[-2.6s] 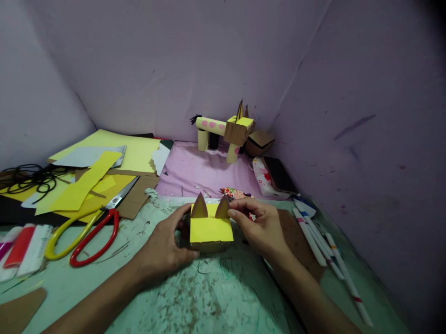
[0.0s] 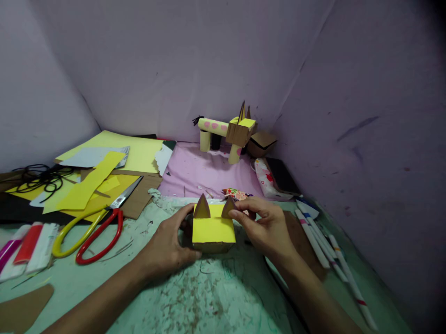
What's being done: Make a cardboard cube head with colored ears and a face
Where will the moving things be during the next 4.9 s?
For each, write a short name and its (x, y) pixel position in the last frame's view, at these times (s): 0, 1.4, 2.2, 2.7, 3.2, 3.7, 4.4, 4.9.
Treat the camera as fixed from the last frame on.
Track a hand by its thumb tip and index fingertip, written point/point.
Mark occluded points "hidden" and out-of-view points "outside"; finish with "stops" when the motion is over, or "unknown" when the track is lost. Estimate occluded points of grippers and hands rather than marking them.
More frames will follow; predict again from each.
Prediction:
left hand: (199, 251)/(202, 207) (200, 249)/(200, 203) (200, 248)/(200, 203) (200, 248)/(200, 204) (181, 214)/(184, 197) (197, 215)/(198, 219) (196, 213)/(202, 221) (208, 234)/(197, 195)
right hand: (233, 210)/(231, 213) (246, 200)/(241, 201) (235, 212)/(231, 214) (233, 212)/(231, 216) stops

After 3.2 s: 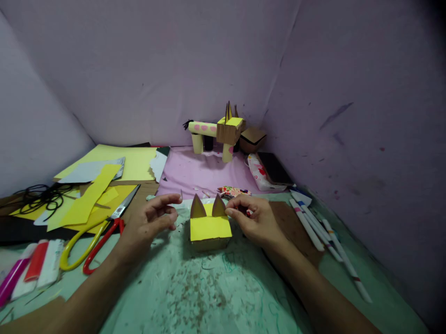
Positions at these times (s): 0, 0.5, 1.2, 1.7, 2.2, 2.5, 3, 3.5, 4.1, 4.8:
left hand: (178, 216)/(180, 200) (193, 215)/(194, 219) (191, 214)/(198, 220) (205, 232)/(192, 197) (211, 240)/(198, 201) (210, 241)/(201, 206) (211, 241)/(201, 205) (209, 242)/(204, 206) (211, 243)/(205, 206) (208, 242)/(201, 205)
right hand: (228, 210)/(225, 213) (228, 210)/(225, 213) (228, 209)/(225, 212) (229, 210)/(227, 214) (231, 211)/(227, 214) (229, 211)/(226, 214) (229, 211)/(226, 214) (230, 212)/(228, 215) (230, 212)/(227, 215) (234, 200)/(230, 197)

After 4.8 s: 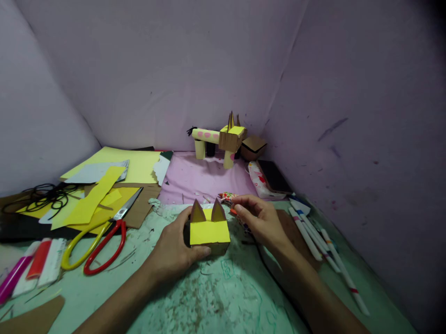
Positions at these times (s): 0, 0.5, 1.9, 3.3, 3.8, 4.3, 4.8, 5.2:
yellow-topped cardboard cube head with ears: (210, 233) (204, 229) (203, 248) (197, 238) (201, 240) stops
left hand: (209, 247)/(203, 210) (208, 246)/(195, 205) (181, 241)/(186, 250) (196, 256)/(195, 217) (186, 224)/(188, 215) (189, 223)/(191, 227) stops
right hand: (235, 206)/(231, 203) (213, 259)/(215, 196) (230, 266)/(204, 218) (199, 269)/(201, 212) (212, 217)/(210, 218) (216, 222)/(217, 230) (215, 223)/(218, 231) (216, 223)/(220, 233)

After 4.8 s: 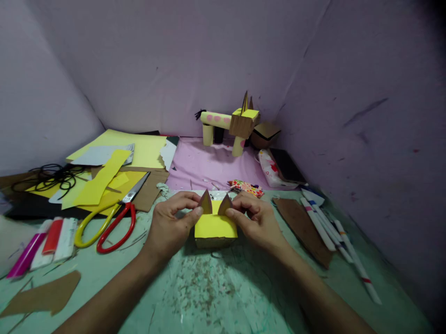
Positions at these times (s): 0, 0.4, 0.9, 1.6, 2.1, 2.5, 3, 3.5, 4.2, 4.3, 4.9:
yellow-topped cardboard cube head with ears: (216, 226) (215, 226) (216, 227) (216, 226) (215, 223) (218, 223) (215, 224) (215, 222) (216, 216) (213, 226) (217, 210)
left hand: (202, 209)/(202, 213) (202, 209)/(200, 214) (202, 208)/(201, 215) (203, 217)/(197, 186) (212, 242)/(208, 200) (216, 231)/(208, 201) (210, 223)/(211, 204) (214, 223)/(208, 202) (215, 230)/(196, 195) (215, 228)/(191, 196) unknown
right hand: (228, 209)/(230, 217) (228, 209)/(233, 219) (228, 209)/(232, 217) (232, 217)/(232, 184) (225, 238)/(218, 201) (222, 224)/(216, 200) (225, 216)/(213, 210) (227, 211)/(218, 200) (230, 206)/(218, 205) (226, 210)/(215, 204) (236, 209)/(230, 198)

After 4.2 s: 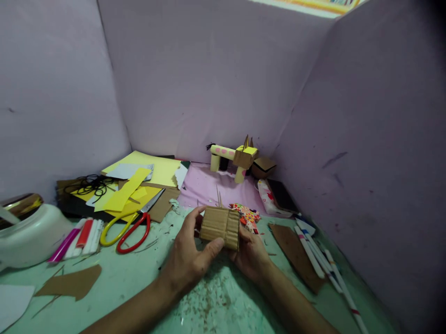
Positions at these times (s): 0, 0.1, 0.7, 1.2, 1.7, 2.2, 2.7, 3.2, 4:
right hand: (232, 221)/(222, 219) (228, 224)/(220, 218) (236, 223)/(232, 216) (218, 243)/(220, 215) (227, 229)/(215, 222) (219, 246)/(219, 214) (228, 231)/(226, 213) (215, 248)/(231, 212) (227, 230)/(219, 219)

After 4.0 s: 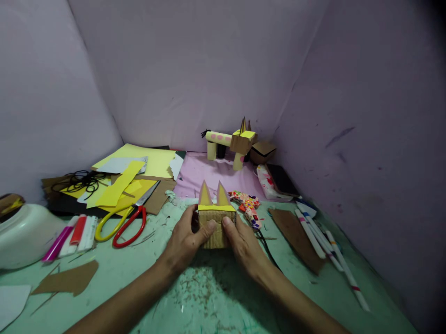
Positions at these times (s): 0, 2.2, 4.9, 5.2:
white marker with blue band: (317, 232) (322, 222) (250, 317) (250, 302)
right hand: (223, 218)/(216, 207) (311, 221)/(306, 220) outside (257, 312)/(272, 329)

